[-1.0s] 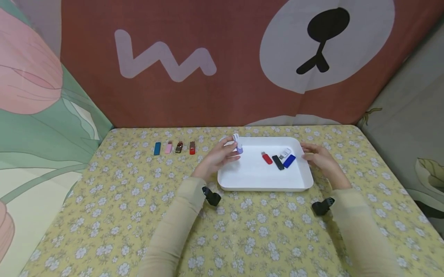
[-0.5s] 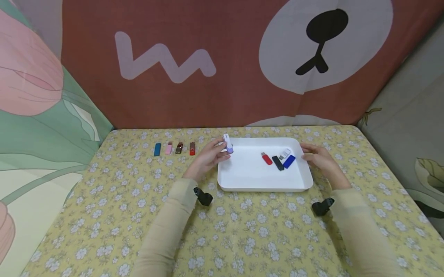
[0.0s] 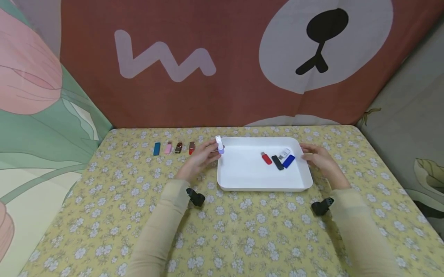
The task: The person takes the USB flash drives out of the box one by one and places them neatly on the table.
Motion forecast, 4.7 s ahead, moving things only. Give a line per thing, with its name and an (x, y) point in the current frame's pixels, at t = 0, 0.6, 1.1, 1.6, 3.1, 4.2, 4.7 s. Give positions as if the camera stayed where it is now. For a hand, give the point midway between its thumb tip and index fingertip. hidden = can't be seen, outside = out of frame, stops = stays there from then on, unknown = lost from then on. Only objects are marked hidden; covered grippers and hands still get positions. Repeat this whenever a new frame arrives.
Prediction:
white and purple USB drive: (220, 145) (212, 147) (206, 149) (196, 150) (190, 160) stops
left hand: (220, 143) (212, 145) (205, 143) (195, 144) (190, 153) (192, 158) (192, 158)

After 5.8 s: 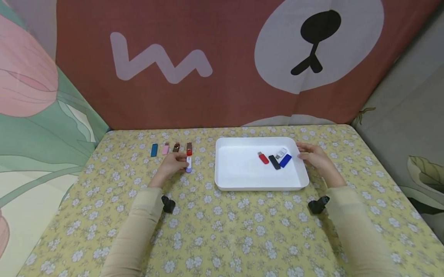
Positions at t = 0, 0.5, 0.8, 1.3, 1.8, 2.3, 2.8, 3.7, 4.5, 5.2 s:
left hand: (189, 160) (188, 157) (188, 154) (196, 152) (210, 154) (226, 152) (242, 153) (253, 154) (257, 155) (262, 156)

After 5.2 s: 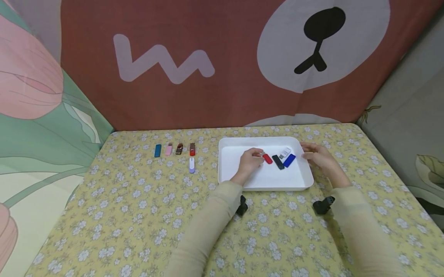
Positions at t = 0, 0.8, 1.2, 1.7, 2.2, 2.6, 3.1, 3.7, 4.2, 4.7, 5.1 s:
left hand: (266, 156) (270, 155) (270, 155) (269, 156) (268, 154) (269, 155) (272, 160) (273, 159) (274, 160) stops

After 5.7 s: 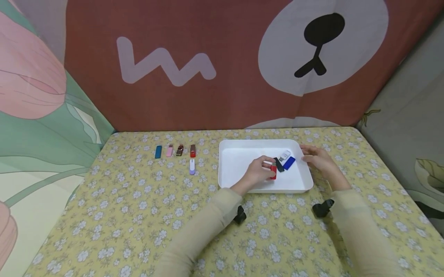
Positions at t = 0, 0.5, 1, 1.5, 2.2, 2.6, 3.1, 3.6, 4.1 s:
red USB drive: (273, 171) (268, 168) (259, 161) (250, 159) (233, 156) (226, 156) (218, 156) (212, 156) (205, 156)
left hand: (277, 168) (273, 164) (263, 157) (254, 155) (237, 151) (228, 151) (220, 152) (213, 152) (205, 152)

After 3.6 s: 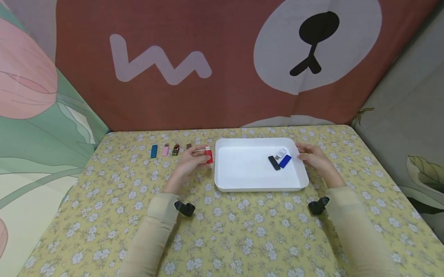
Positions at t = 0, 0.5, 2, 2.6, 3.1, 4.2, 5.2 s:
red USB drive: (209, 155) (201, 156) (176, 159) (174, 163) stops
left hand: (209, 151) (202, 151) (177, 157) (174, 160) (175, 162) (175, 163) (172, 163)

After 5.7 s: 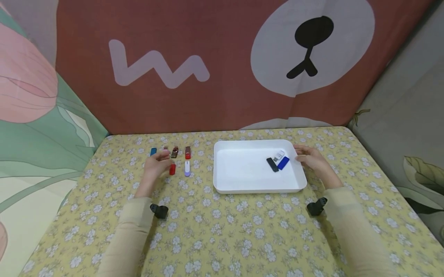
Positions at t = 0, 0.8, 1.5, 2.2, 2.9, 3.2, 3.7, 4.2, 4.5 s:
left hand: (173, 156) (212, 149) (238, 152) (253, 156) (259, 158) (263, 158) (270, 159) stops

